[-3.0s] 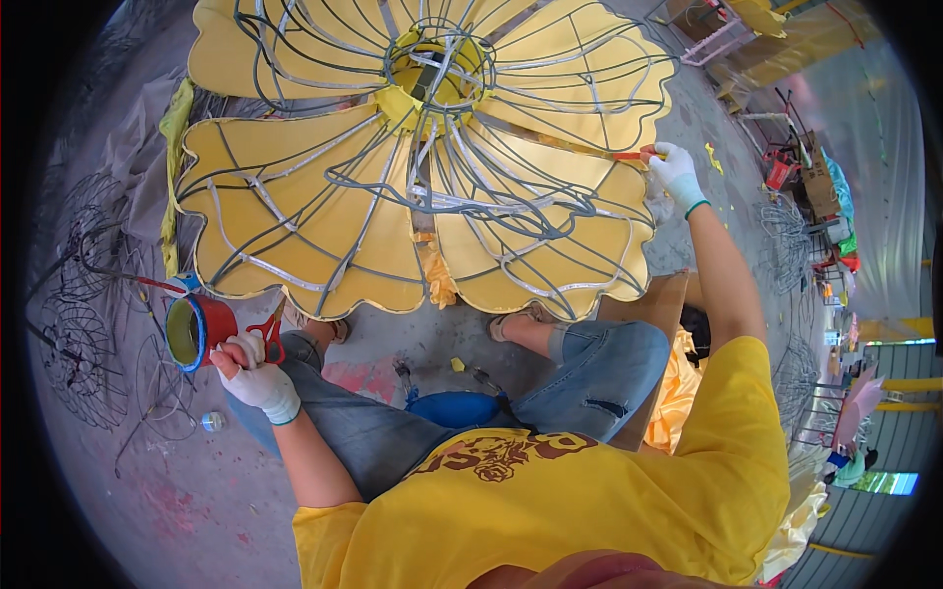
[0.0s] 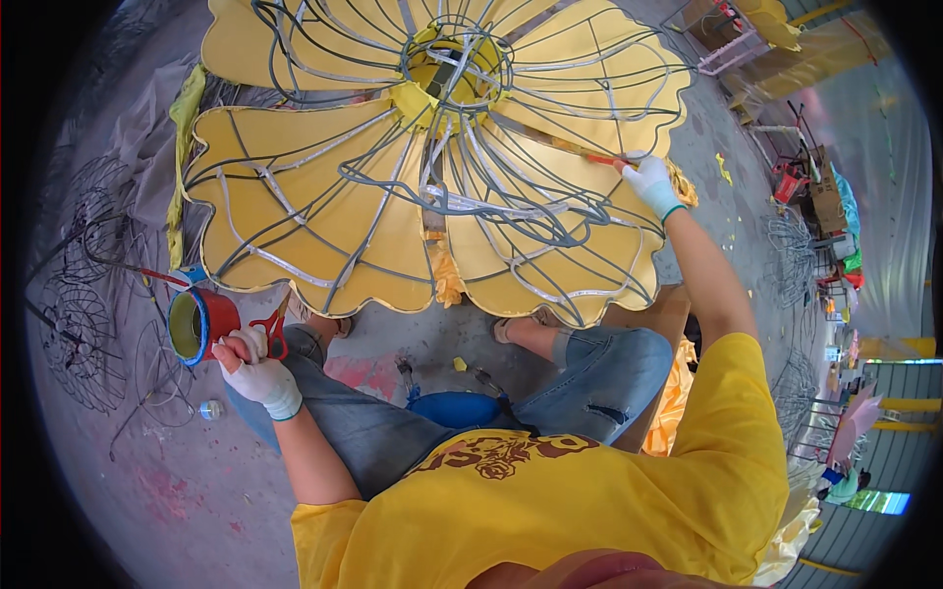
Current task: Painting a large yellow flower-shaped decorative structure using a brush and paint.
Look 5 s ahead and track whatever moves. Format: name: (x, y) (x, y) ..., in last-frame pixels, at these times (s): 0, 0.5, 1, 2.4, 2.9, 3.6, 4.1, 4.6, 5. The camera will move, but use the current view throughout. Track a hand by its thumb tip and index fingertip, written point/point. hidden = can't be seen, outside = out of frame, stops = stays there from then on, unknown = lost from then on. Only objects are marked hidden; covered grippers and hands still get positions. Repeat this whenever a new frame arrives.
red-handled paintbrush: (603, 161) (593, 157) (525, 134) (676, 198) (659, 172) (702, 218) (683, 201) (692, 228) (687, 251)
red paint cup with blue rim: (202, 324) (200, 326) (197, 326) (199, 326) (178, 313) (179, 308) (182, 305) stops
red-handled scissors: (274, 328) (271, 327) (268, 328) (272, 326) (248, 319) (249, 312) stops
left hand: (213, 343)/(244, 361) (210, 349)/(242, 364) (209, 349)/(241, 365) (211, 337)/(241, 352) (180, 320)/(207, 337) (175, 323)/(206, 333) (176, 316)/(210, 326) (181, 305)/(211, 322) unknown
right hand: (620, 165)/(621, 161) (605, 166)/(609, 160) (540, 147)/(540, 142) (694, 203)/(695, 195) (677, 176)/(671, 173) (725, 220)/(718, 225) (711, 207)/(701, 214) (719, 234)/(714, 231) (711, 263)/(706, 256)

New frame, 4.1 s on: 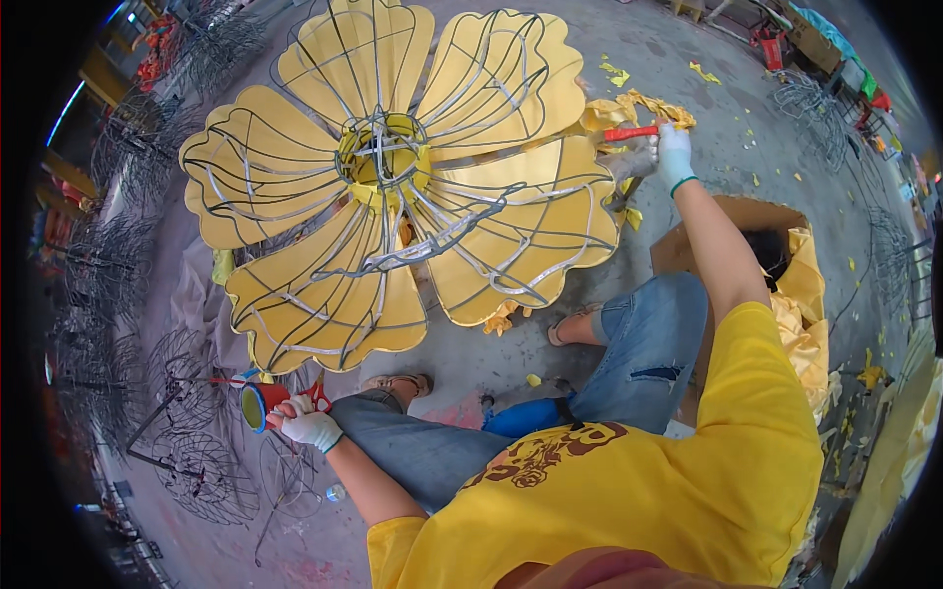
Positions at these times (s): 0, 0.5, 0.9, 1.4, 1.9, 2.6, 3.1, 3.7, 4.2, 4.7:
red-handled paintbrush: (631, 133) (651, 152) (662, 176) (647, 172) (631, 141) (643, 167) (606, 142) (617, 169) (643, 170) (651, 159)
right hand: (660, 121)/(655, 133) (679, 141)/(674, 141) (691, 173)/(685, 168) (674, 166)/(671, 168) (655, 135)/(652, 138) (656, 149)/(659, 151) (621, 132)/(628, 132) (625, 144)/(637, 146) (643, 134)/(655, 139) (658, 133)/(670, 140)

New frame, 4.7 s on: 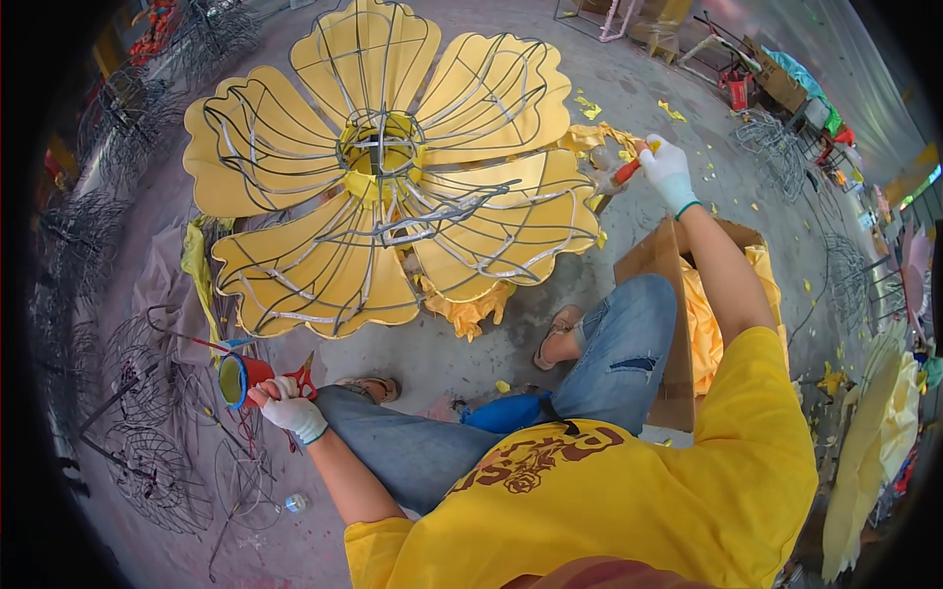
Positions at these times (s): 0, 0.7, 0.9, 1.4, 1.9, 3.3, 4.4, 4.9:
red-handled paintbrush: (628, 169) (609, 201) (630, 179) (620, 168) (620, 167) (452, 376) (475, 374) (503, 323)
red paint cup with blue rim: (243, 380) (245, 379) (245, 378) (243, 381) (242, 381) (425, 370) (446, 371) (438, 369)
left hand: (245, 388)/(272, 396) (248, 387)/(273, 395) (248, 386)/(273, 395) (248, 388)/(273, 397) (247, 389)/(272, 399) (457, 406)/(471, 423) (481, 407)/(484, 415) (464, 405)/(480, 416)
right hand: (636, 146)/(645, 154) (622, 209)/(624, 203) (644, 188)/(642, 186) (633, 169)/(630, 169) (637, 162)/(634, 166) (478, 377)/(484, 364) (511, 375)/(503, 361) (554, 297)/(538, 313)

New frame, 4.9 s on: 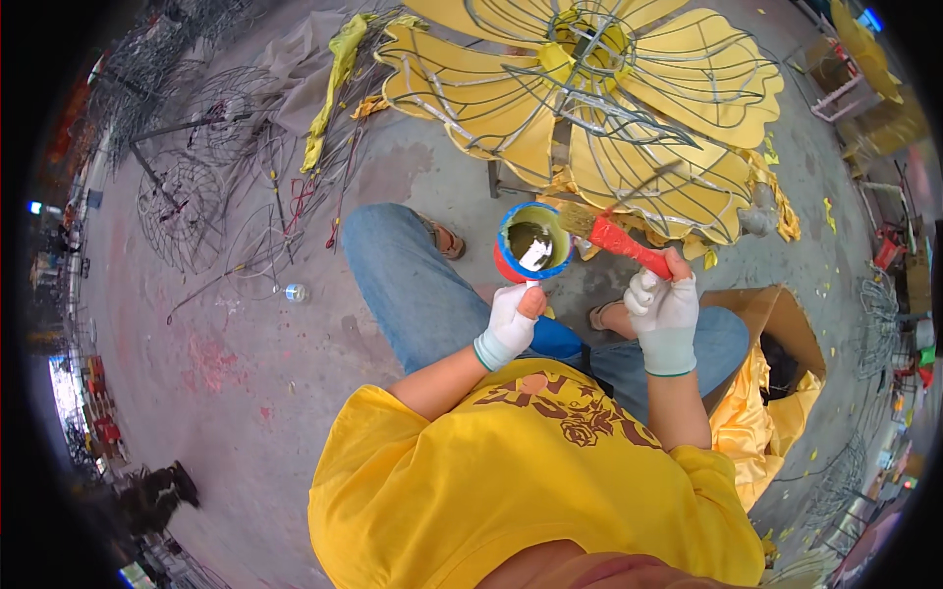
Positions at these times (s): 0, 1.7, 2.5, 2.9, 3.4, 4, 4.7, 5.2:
red-handled paintbrush: (622, 243) (655, 130) (778, 184) (763, 198) (780, 227) (766, 226) (778, 218) (778, 211)
red paint cup with blue rim: (532, 244) (362, 173) (365, 177) (364, 177) (352, 160) stops
left hand: (534, 290)/(534, 313) (369, 200)/(393, 226) (370, 208)/(395, 229) (370, 207)/(394, 229) (350, 180)/(372, 204) stops
right hand: (678, 254)/(657, 256) (671, 136)/(669, 133) (800, 187)/(797, 187) (783, 207)/(781, 208) (802, 235)/(800, 237) (789, 239)/(784, 243) (800, 230)/(794, 238) (798, 225)/(794, 233)

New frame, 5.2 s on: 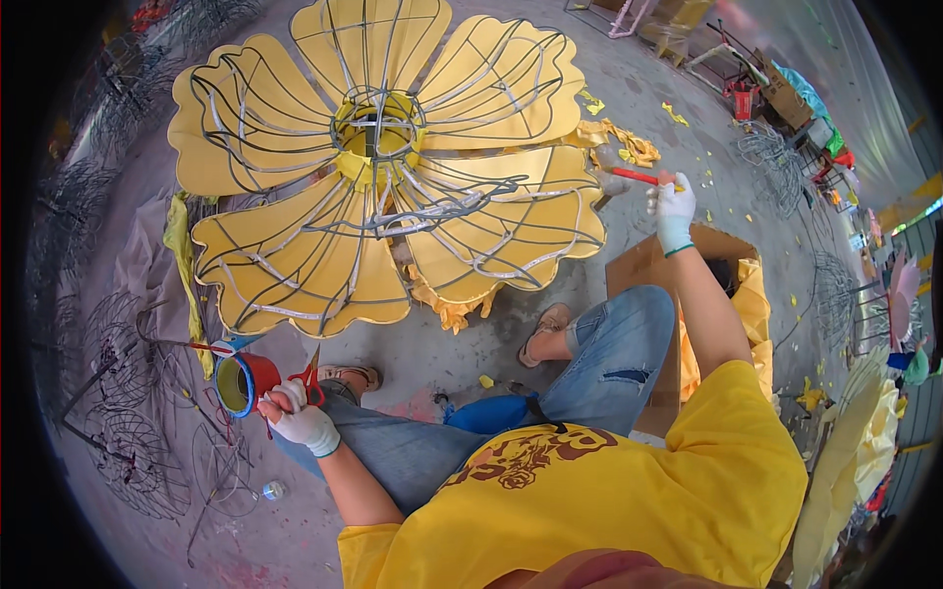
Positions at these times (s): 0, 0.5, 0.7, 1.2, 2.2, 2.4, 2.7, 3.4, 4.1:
red-handled paintbrush: (634, 175) (629, 171) (600, 165) (602, 157) (621, 169) (630, 181) (622, 201) (637, 206) (622, 250)
red paint cup with blue rim: (245, 383) (246, 383) (245, 387) (245, 385) (245, 385) (244, 396) (259, 392) (347, 400) (379, 384)
red-handled scissors: (309, 378) (309, 377) (308, 380) (309, 378) (308, 378) (305, 387) (321, 390) (418, 407) (454, 400)
left hand: (258, 403)/(290, 412) (259, 403)/(290, 412) (259, 406)/(290, 413) (259, 405)/(289, 413) (258, 404)/(290, 411) (259, 413)/(290, 418) (278, 412)/(307, 422) (372, 444)/(396, 449) (396, 434)/(417, 447)
right hand: (659, 174)/(659, 184) (653, 163)/(653, 176) (621, 150)/(629, 160) (616, 149)/(623, 156) (643, 152)/(645, 162) (652, 164)/(652, 175) (644, 186)/(646, 198) (667, 205)/(660, 219) (654, 259)/(648, 259)

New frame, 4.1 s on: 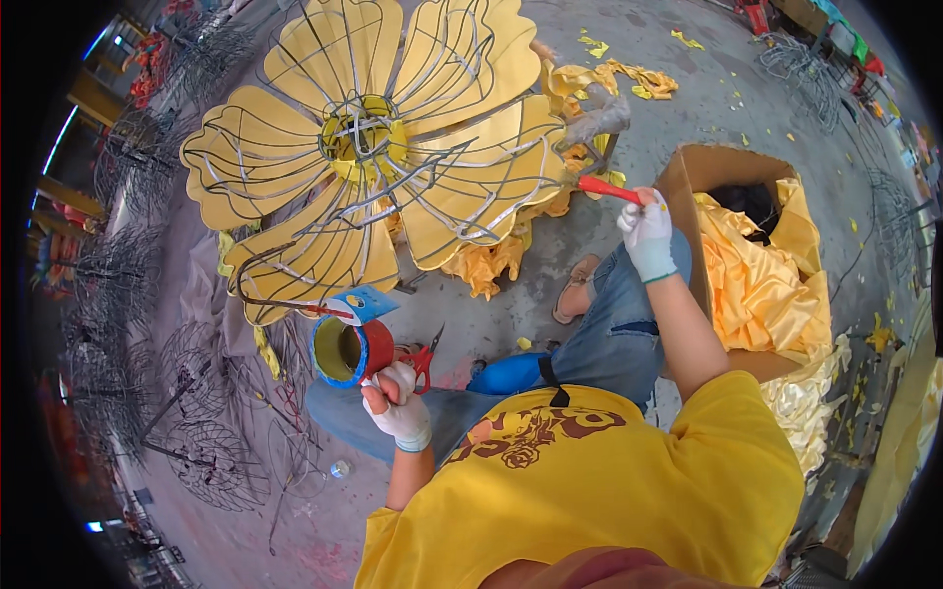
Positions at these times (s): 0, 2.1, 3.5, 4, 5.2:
red-handled paintbrush: (607, 188) (595, 141) (602, 140) (591, 119) (423, 327)
red paint cup with blue rim: (351, 350) (367, 321) (368, 348) (370, 357) (423, 320)
red-handled scissors: (421, 361) (439, 344) (427, 372) (423, 385) hidden
left hand: (363, 391)/(394, 405) (369, 361)/(400, 382) (378, 387)/(407, 400) (383, 395)/(411, 410) (455, 353)/(463, 359)
right hand: (645, 191)/(639, 193) (635, 150)/(623, 154) (631, 110)/(634, 128) (604, 83)/(606, 78) (435, 300)/(442, 306)

